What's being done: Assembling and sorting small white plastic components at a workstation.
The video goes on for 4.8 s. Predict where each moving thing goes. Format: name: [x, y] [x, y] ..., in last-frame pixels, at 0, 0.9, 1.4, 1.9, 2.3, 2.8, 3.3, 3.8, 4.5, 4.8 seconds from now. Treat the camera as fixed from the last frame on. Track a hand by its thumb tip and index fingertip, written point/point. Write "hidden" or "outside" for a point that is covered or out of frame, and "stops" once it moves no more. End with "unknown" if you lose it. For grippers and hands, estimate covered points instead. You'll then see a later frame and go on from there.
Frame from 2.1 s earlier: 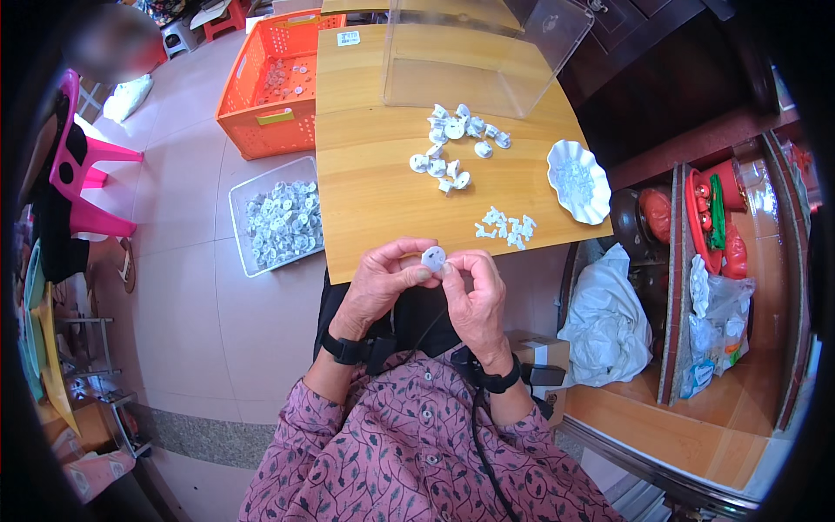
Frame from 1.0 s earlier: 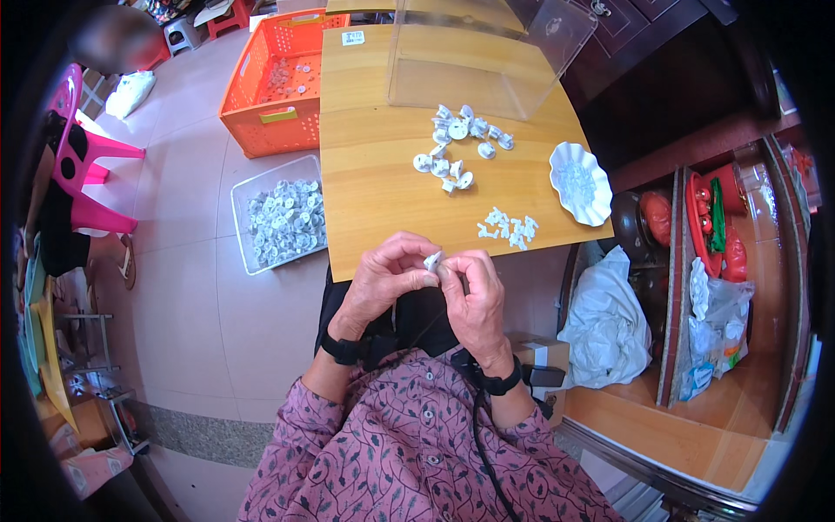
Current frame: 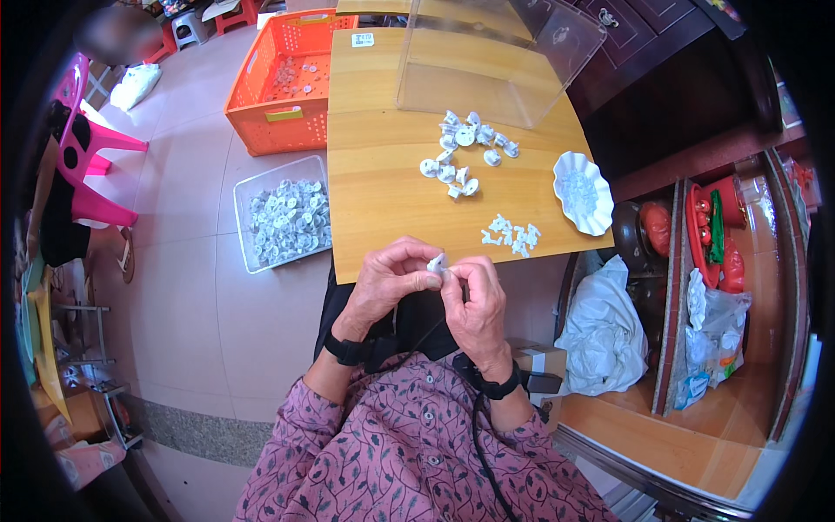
white round plastic cap: [436, 264] [436, 267] [437, 270] [436, 268] [430, 263] [429, 264] [421, 262] [303, 209] hidden hidden
left hand: [436, 278]/[438, 257] [438, 281]/[440, 259] [437, 284]/[441, 261] [437, 279]/[438, 258] [426, 275]/[431, 253] [427, 276]/[431, 253] [418, 274]/[421, 252] [304, 217]/[304, 207] [386, 217]/[384, 208] [447, 202]/[444, 187]
right hand: [447, 277]/[455, 276] [449, 276]/[456, 275] [448, 278]/[456, 277] [446, 274]/[453, 276] [441, 276]/[447, 276] [438, 273]/[444, 272] [428, 271]/[436, 273] [457, 275]/[464, 275] [481, 258]/[479, 250] [491, 260]/[492, 255]

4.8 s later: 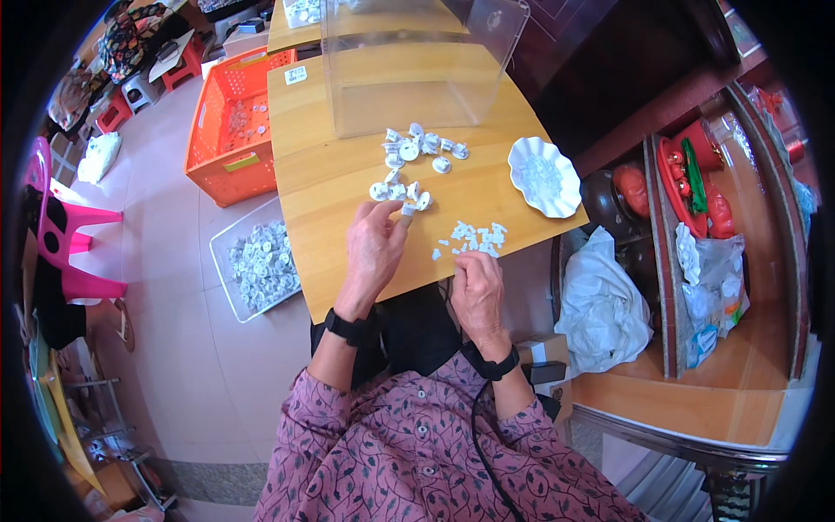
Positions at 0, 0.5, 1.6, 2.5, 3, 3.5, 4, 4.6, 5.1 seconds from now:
white round plastic cap: [408, 210] [408, 213] [397, 248] [399, 267] [406, 276] [408, 283] [411, 286] [409, 287] [403, 291]
left hand: [404, 221]/[399, 206] [413, 222]/[406, 212] [398, 255]/[395, 245] [399, 278]/[396, 259] [409, 289]/[401, 260] [410, 295]/[407, 267] [410, 297]/[409, 265] [408, 297]/[409, 268] [408, 301]/[410, 275]
right hand: [462, 268]/[461, 262] [464, 263]/[463, 256] [444, 283]/[444, 273] [430, 282]/[431, 274] [431, 282]/[429, 274] [424, 285]/[424, 280] [425, 286]/[428, 282] [422, 287]/[427, 283] [418, 291]/[424, 287]

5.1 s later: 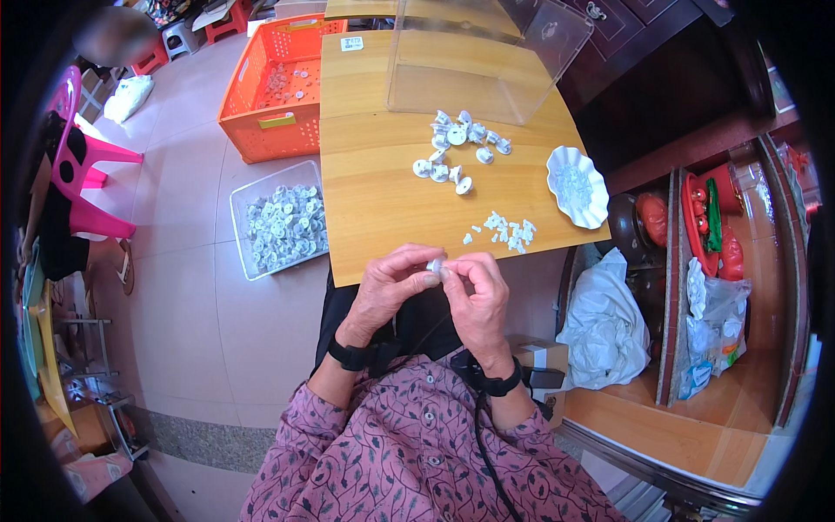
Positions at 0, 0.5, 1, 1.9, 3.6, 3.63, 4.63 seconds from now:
white round plastic cap: [463, 185] [463, 185] [463, 185] [463, 185] [466, 182] [467, 181] [473, 206]
left hand: [435, 279]/[441, 253] [432, 277]/[436, 253] [433, 283]/[438, 258] [431, 276]/[437, 255] [463, 189]/[463, 175] [464, 186]/[465, 172] [474, 213]/[472, 201]
right hand: [448, 270]/[455, 267] [448, 270]/[454, 266] [444, 272]/[453, 270] [447, 270]/[451, 270] [485, 255]/[484, 247] [485, 257]/[484, 249] [483, 266]/[483, 261]

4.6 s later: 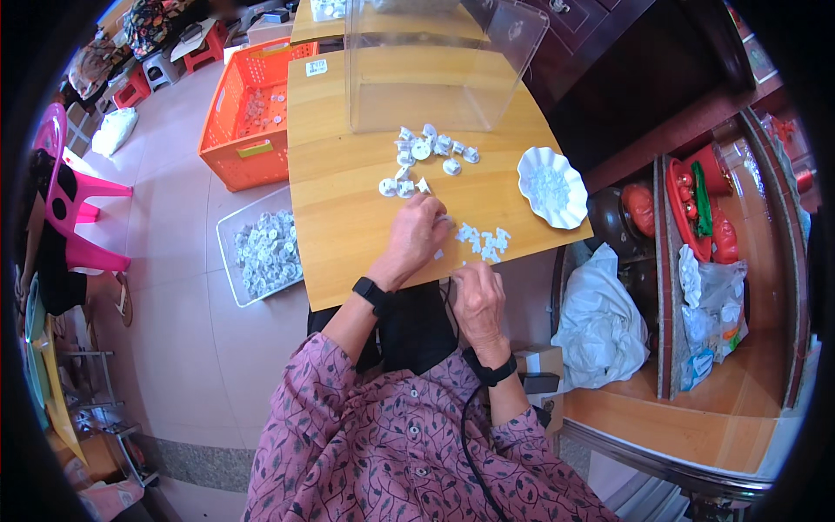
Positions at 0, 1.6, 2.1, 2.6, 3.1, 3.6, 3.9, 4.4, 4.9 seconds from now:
white round plastic cap: [444, 219] [411, 272] [408, 280] [403, 284] [403, 282] [405, 287] [405, 289] [404, 290] [396, 287]
left hand: [446, 226]/[443, 213] [412, 285]/[416, 255] [413, 294]/[416, 265] [411, 298]/[415, 271] [410, 294]/[412, 267] [413, 298]/[415, 270] [414, 299]/[417, 272] [414, 299]/[418, 272] [409, 298]/[410, 269]
right hand: [458, 278]/[458, 273] [427, 280]/[435, 276] [425, 284]/[433, 281] [422, 287]/[429, 284] [421, 289]/[427, 286] [424, 289]/[430, 289] [425, 290]/[431, 290] [424, 289]/[430, 290] [418, 289]/[423, 288]

